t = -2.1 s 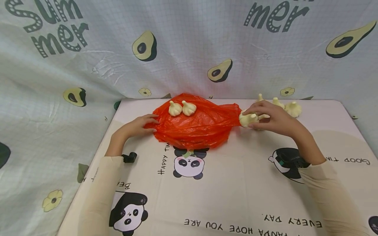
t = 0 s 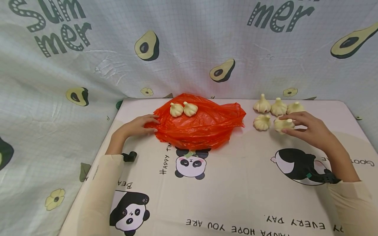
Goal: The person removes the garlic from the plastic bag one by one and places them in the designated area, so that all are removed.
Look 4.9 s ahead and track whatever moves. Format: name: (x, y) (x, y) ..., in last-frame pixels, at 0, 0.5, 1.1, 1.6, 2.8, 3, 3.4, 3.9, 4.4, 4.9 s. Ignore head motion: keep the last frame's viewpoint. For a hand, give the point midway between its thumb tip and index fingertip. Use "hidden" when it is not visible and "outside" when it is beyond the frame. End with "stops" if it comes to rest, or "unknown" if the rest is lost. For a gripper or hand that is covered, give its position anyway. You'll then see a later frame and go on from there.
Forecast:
right hand: (280, 125) (280, 123) (281, 122) (281, 121) (278, 122) (277, 122) (278, 120) (278, 122) (285, 115) (282, 112)

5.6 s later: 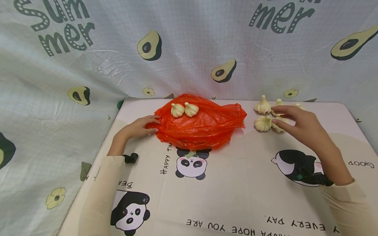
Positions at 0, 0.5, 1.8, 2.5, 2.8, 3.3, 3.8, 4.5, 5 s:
right hand: (270, 117) (261, 118) (234, 114) (207, 114) (198, 117) (193, 111) (189, 107) (186, 114) (185, 115)

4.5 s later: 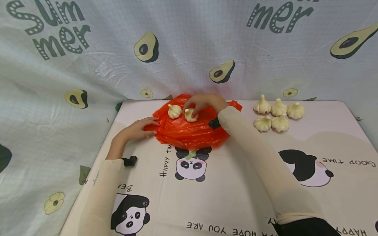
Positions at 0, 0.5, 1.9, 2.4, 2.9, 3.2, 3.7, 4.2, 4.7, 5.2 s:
white garlic bulb: (191, 115) (190, 116) (205, 124) (218, 126) (228, 127) (235, 127) (246, 128) (262, 130) (274, 131) (283, 133)
right hand: (185, 115) (184, 116) (200, 127) (213, 130) (224, 130) (230, 130) (242, 129) (258, 131) (271, 133) (279, 134)

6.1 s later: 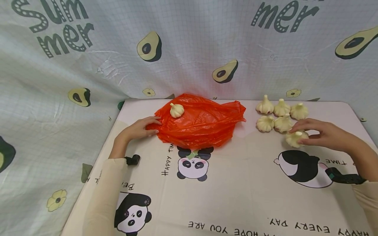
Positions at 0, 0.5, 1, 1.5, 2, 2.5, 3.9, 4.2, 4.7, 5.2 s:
white garlic bulb: (297, 138) (301, 137) (305, 133) (305, 128) (305, 130) (305, 129) (302, 126) stops
right hand: (292, 139) (296, 137) (302, 132) (302, 126) (302, 127) (302, 127) (302, 117) (296, 115) (272, 119) (254, 120)

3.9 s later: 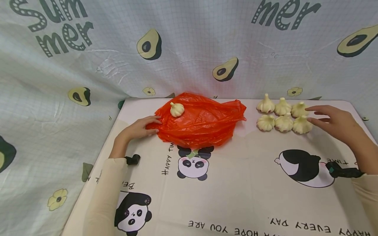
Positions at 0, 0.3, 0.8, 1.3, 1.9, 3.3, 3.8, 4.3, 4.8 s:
right hand: (304, 116) (297, 114) (273, 118) (254, 119) (243, 117) (218, 111) (207, 106) (194, 102) (182, 105)

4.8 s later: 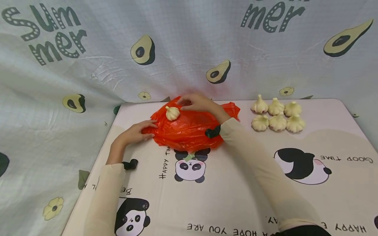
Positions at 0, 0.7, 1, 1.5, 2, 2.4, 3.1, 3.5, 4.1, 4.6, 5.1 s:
white garlic bulb: (172, 113) (172, 115) (172, 117) (180, 116) (194, 116) (200, 115) (213, 116) (225, 117) (247, 119) (264, 124) (280, 127)
right hand: (177, 108) (166, 113) (166, 117) (173, 118) (187, 118) (194, 116) (208, 117) (219, 118) (243, 120) (264, 123) (278, 127)

